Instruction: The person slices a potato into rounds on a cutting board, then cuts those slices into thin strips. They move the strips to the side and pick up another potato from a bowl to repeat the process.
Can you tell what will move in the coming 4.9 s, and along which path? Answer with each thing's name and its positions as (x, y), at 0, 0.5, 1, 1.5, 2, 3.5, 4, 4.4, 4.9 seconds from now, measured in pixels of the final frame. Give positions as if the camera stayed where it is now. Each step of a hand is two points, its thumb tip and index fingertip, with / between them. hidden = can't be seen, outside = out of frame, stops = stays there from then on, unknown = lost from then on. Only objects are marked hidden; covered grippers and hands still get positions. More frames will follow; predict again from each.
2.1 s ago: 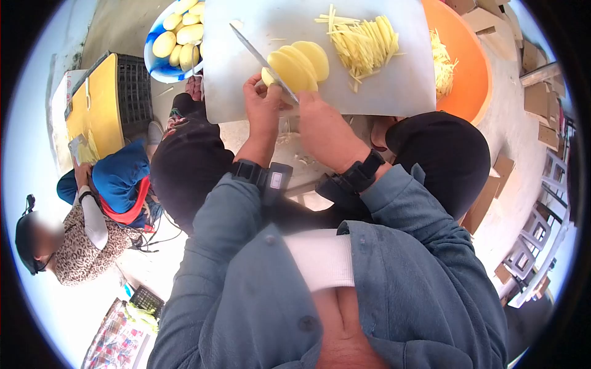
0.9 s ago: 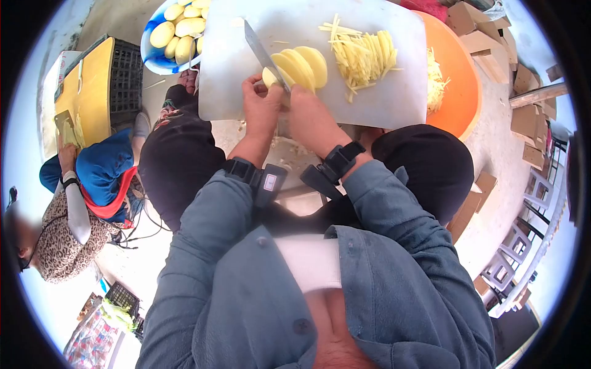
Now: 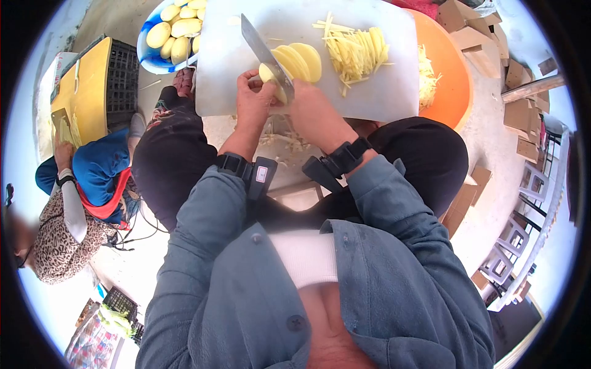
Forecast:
right hand: (295, 103)/(294, 95) (307, 109)/(304, 97) (304, 110)/(301, 95) (301, 111)/(300, 97) (297, 107)/(298, 97) (285, 101)/(286, 93) (292, 98)/(291, 91) (301, 107)/(298, 96) (297, 108)/(297, 97)

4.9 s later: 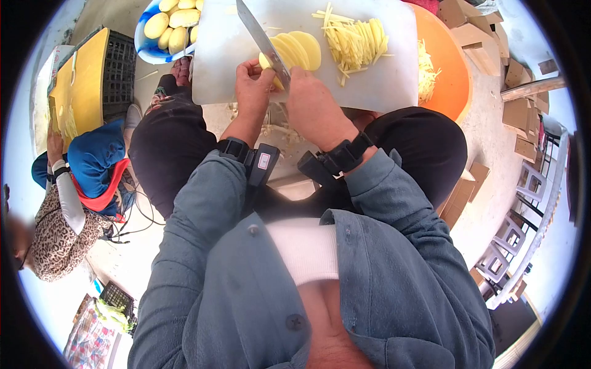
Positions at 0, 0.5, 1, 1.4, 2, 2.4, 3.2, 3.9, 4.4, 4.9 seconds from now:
steel cleaver: (264, 43) (264, 42) (262, 42) (261, 40) (257, 39) (277, 27) (373, 29) (384, 31) (362, 21) (359, 27)
peeled sliced potato: (290, 55) (290, 54) (290, 53) (291, 52) (292, 52) (290, 58) (296, 58) (295, 51) (303, 49) (293, 51)
right hand: (295, 95)/(295, 84) (292, 89)/(292, 82) (286, 84)/(289, 80) (286, 84)/(288, 78) (279, 84)/(283, 77) (304, 69)/(305, 64) (386, 70)/(378, 50) (393, 71)/(389, 64) (376, 69)/(377, 64) (377, 71)/(376, 66)

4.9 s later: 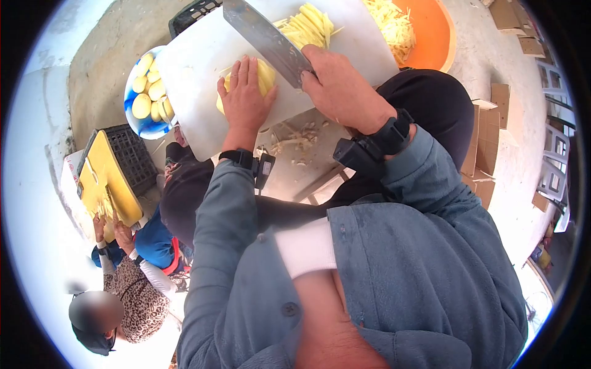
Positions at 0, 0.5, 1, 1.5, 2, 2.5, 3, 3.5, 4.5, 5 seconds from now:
steel cleaver: (269, 42) (267, 48) (244, 62) (243, 52) (249, 59) (248, 59) (252, 60) (260, 56) (255, 55) (254, 55)
peeled sliced potato: (249, 83) (247, 85) (247, 91) (248, 91) (246, 90) (244, 91) (243, 95) (244, 98) (248, 93) (248, 93)
left hand: (273, 86)/(252, 59) (269, 84)/(251, 61) (266, 96)/(243, 72) (267, 98)/(251, 75) (264, 97)/(250, 75) (253, 92)/(253, 73) (251, 93)/(251, 74) (246, 117)/(211, 104) (260, 110)/(236, 85) (257, 112)/(236, 86)
right hand: (310, 72)/(310, 66) (304, 79)/(301, 71) (292, 97)/(287, 86) (289, 87)/(284, 81) (293, 88)/(289, 79) (291, 91)/(286, 83) (291, 85)/(287, 79) (293, 80)/(293, 73) (292, 82)/(289, 77) (288, 83)/(290, 75)

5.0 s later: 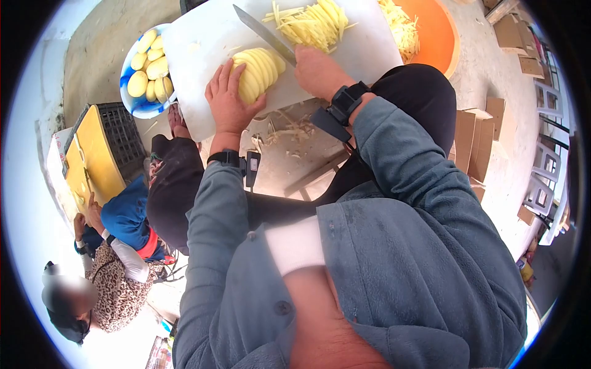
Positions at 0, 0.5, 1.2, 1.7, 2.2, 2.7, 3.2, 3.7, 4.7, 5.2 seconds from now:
steel cleaver: (267, 36) (267, 36) (266, 35) (265, 33) (265, 33) (262, 32) (265, 35) (262, 31) (252, 38) (253, 39)
peeled sliced potato: (256, 73) (258, 70) (258, 69) (253, 75) (252, 75) (247, 75) (249, 76) (252, 74) (243, 78) (240, 80)
left hand: (261, 94)/(245, 64) (273, 83)/(255, 53) (269, 85)/(251, 57) (277, 75)/(274, 52) (274, 77)/(272, 55) (255, 79)/(237, 51) (253, 97)/(216, 74) (248, 93)/(217, 71) (260, 76)/(266, 59) (256, 76)/(262, 58)

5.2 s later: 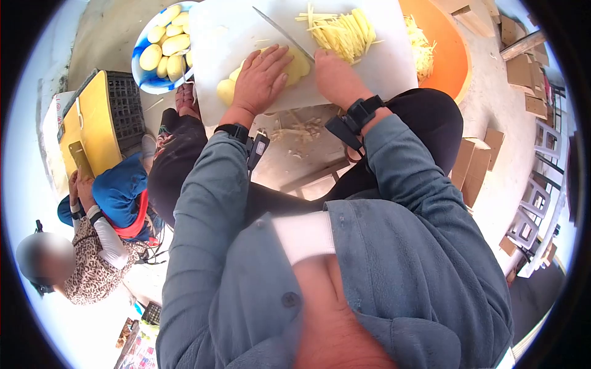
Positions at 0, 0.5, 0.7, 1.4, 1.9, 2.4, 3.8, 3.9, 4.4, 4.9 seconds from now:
steel cleaver: (286, 35) (285, 33) (286, 32) (286, 33) (288, 34) (289, 37) (278, 20) (282, 35) (280, 27) (278, 32)
potato end slice: (225, 90) (220, 93) (214, 91) (210, 50) (224, 45) stops
left hand: (283, 72)/(292, 55) (240, 106)/(223, 78) (239, 107)/(227, 78) (220, 59)/(209, 41) (295, 73)/(300, 57) (296, 74)/(300, 58) (284, 73)/(294, 57) stops
right hand: (322, 69)/(320, 62) (322, 67)/(319, 62) (321, 66)/(317, 64) (323, 65)/(319, 62) (321, 68)/(319, 63) (324, 71)/(319, 64) (322, 65)/(316, 55) (323, 72)/(319, 62) (321, 69)/(316, 60) (323, 74)/(303, 44)

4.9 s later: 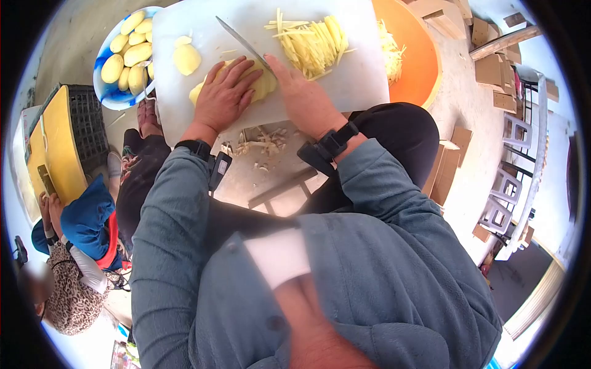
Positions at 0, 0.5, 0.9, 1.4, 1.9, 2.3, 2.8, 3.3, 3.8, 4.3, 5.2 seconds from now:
steel cleaver: (246, 44) (241, 47) (243, 42) (240, 50) (242, 43) (234, 55) (240, 44) (233, 53) (235, 57) (240, 45) (237, 48)
left hand: (248, 90)/(259, 69) (248, 91)/(256, 71) (250, 87)/(255, 69) (249, 90)/(255, 70) (250, 93)/(253, 76) stops
right hand: (292, 90)/(272, 58) (289, 92)/(267, 57) (286, 87)/(265, 51) (288, 94)/(267, 58) (283, 95)/(267, 55) (281, 99)/(262, 59) (284, 97)/(265, 55) (285, 102)/(262, 66) (284, 101)/(264, 61) stops

